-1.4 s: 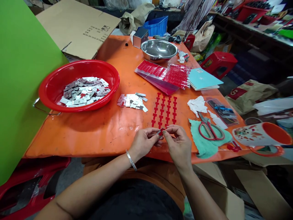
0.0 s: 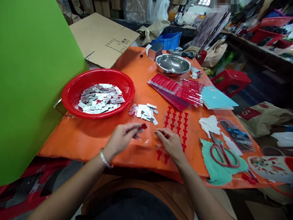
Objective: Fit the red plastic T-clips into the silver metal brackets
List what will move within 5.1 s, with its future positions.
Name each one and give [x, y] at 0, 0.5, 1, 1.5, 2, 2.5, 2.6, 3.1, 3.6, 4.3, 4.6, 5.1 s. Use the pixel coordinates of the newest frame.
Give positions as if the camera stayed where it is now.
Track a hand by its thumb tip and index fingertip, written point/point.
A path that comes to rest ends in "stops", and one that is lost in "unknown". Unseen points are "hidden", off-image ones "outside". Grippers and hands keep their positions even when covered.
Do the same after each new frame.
silver metal bracket: [141, 128] [101, 100] hidden hidden hidden hidden hidden hidden hidden hidden hidden hidden
silver metal bracket: hidden [152, 120] [153, 136] [162, 146] [161, 146] [163, 145] [164, 145] [163, 144] [163, 145] [163, 145] [163, 144] [161, 147]
red T-clip: [159, 154] [159, 154] [159, 154] [159, 154] [164, 158] [167, 150] [165, 148] [164, 146] [164, 146] [163, 144] stops
left hand: [139, 130]/[143, 126] [105, 104]/[106, 97] [151, 136]/[152, 136] [168, 147]/[163, 147] [166, 148]/[162, 147] [170, 151]/[165, 146] [171, 151]/[166, 146] [170, 149]/[168, 145] [171, 150]/[168, 145] [168, 147]/[166, 145] [169, 146]/[167, 145] [169, 148]/[167, 147]
right hand: [157, 131]/[154, 132] [151, 123]/[150, 122] [158, 136]/[155, 131] [170, 155]/[168, 157] [171, 156]/[169, 159] [170, 150]/[174, 150] [168, 148]/[171, 148] [166, 146]/[169, 145] [166, 146]/[169, 146] [170, 145]/[169, 146] [169, 143]/[169, 143] [166, 144]/[168, 141]

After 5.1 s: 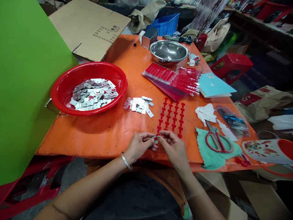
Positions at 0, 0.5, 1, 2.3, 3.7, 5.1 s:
silver metal bracket: [155, 139] [141, 126] [87, 98] hidden hidden hidden
red T-clip: [157, 136] [145, 124] hidden hidden hidden hidden
silver metal bracket: [150, 113] [150, 113] [149, 112] [154, 130] [155, 130] [156, 133]
red T-clip: hidden [154, 146] [154, 146] [154, 146] [159, 132] [159, 132]
left hand: [161, 139]/[160, 139] [142, 127]/[144, 125] [94, 98]/[94, 91] [153, 133]/[156, 131] [161, 136]/[161, 131] [162, 135]/[162, 133]
right hand: [159, 135]/[162, 132] [154, 127]/[150, 131] [151, 114]/[152, 115] [157, 143]/[155, 142] [158, 132]/[161, 131] [162, 130]/[163, 132]

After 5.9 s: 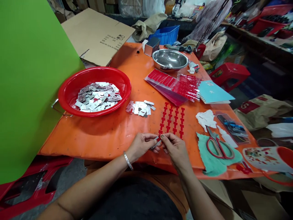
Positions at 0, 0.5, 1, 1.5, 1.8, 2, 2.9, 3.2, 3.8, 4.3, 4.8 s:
silver metal bracket: [156, 142] [102, 100] hidden hidden hidden hidden hidden hidden hidden hidden hidden
red T-clip: [158, 139] [106, 97] hidden hidden hidden hidden hidden hidden hidden hidden hidden
silver metal bracket: hidden hidden [142, 115] [140, 133] [139, 134] [140, 133] [171, 148] [172, 148] [171, 146] [166, 145] [166, 145]
red T-clip: hidden hidden hidden [180, 160] [180, 160] [180, 160] [180, 161] [183, 161] [177, 150] [171, 147] [171, 147]
left hand: [163, 141]/[164, 141] [103, 104]/[105, 98] [121, 119]/[122, 114] [137, 133]/[138, 133] [137, 134]/[138, 135] [138, 134]/[139, 133] [174, 147]/[170, 148] [174, 147]/[170, 148] [175, 152]/[174, 147] [170, 150]/[171, 145] [172, 150]/[172, 146]
right hand: [161, 135]/[161, 140] [145, 120]/[143, 120] [142, 117]/[140, 118] [147, 134]/[141, 128] [144, 138]/[140, 131] [146, 140]/[143, 132] [182, 158]/[178, 157] [188, 159]/[187, 160] [175, 149]/[179, 148] [169, 146]/[173, 146] [169, 146]/[173, 146]

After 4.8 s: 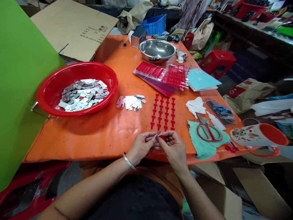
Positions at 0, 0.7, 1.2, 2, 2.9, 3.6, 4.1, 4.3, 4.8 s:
silver metal bracket: [157, 135] [156, 136] [156, 137] [146, 134] hidden hidden hidden hidden hidden
red T-clip: [161, 137] [158, 136] [158, 136] [148, 132] hidden hidden hidden hidden hidden
silver metal bracket: hidden hidden hidden hidden [134, 104] [138, 128] [136, 130] [136, 129] [155, 119]
left hand: [162, 139]/[162, 136] [160, 137]/[160, 137] [161, 138]/[160, 137] [149, 134]/[152, 134] [117, 115]/[120, 113] [134, 129]/[136, 126] [133, 131]/[135, 130] [133, 129]/[135, 130] [155, 121]/[154, 122]
right hand: [158, 136]/[163, 136] [162, 136]/[162, 136] [161, 133]/[162, 134] [150, 129]/[149, 133] [138, 106]/[138, 107] [142, 130]/[140, 126] [138, 129]/[137, 131] [147, 127]/[145, 127] [161, 125]/[160, 126]

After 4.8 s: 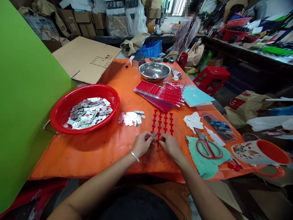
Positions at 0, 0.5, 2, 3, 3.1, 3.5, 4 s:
silver metal bracket: [153, 135] [152, 137] [149, 138] [150, 140] [150, 140] [147, 142] [86, 117]
red T-clip: [158, 144] [158, 142] [151, 139] [150, 139] [150, 140] [146, 141] hidden
left hand: [154, 137]/[153, 138] [154, 136]/[152, 138] [153, 142]/[153, 138] [153, 141]/[154, 139] [153, 141]/[154, 139] [149, 144]/[154, 143] [89, 121]/[91, 112]
right hand: [160, 141]/[159, 142] [160, 140]/[158, 142] [151, 139]/[155, 139] [155, 136]/[156, 138] [155, 137]/[156, 138] [150, 140]/[153, 138] [135, 149]/[135, 148]

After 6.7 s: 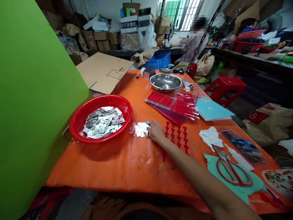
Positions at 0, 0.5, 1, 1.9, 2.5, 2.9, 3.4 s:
silver metal bracket: hidden hidden hidden hidden [146, 136] [143, 140] [141, 157]
right hand: [148, 127]/[149, 121] [144, 145]/[144, 137] [169, 154]/[167, 156] [146, 137]/[147, 135] [148, 138]/[148, 134] [143, 140]/[146, 140] [150, 163]/[143, 154]

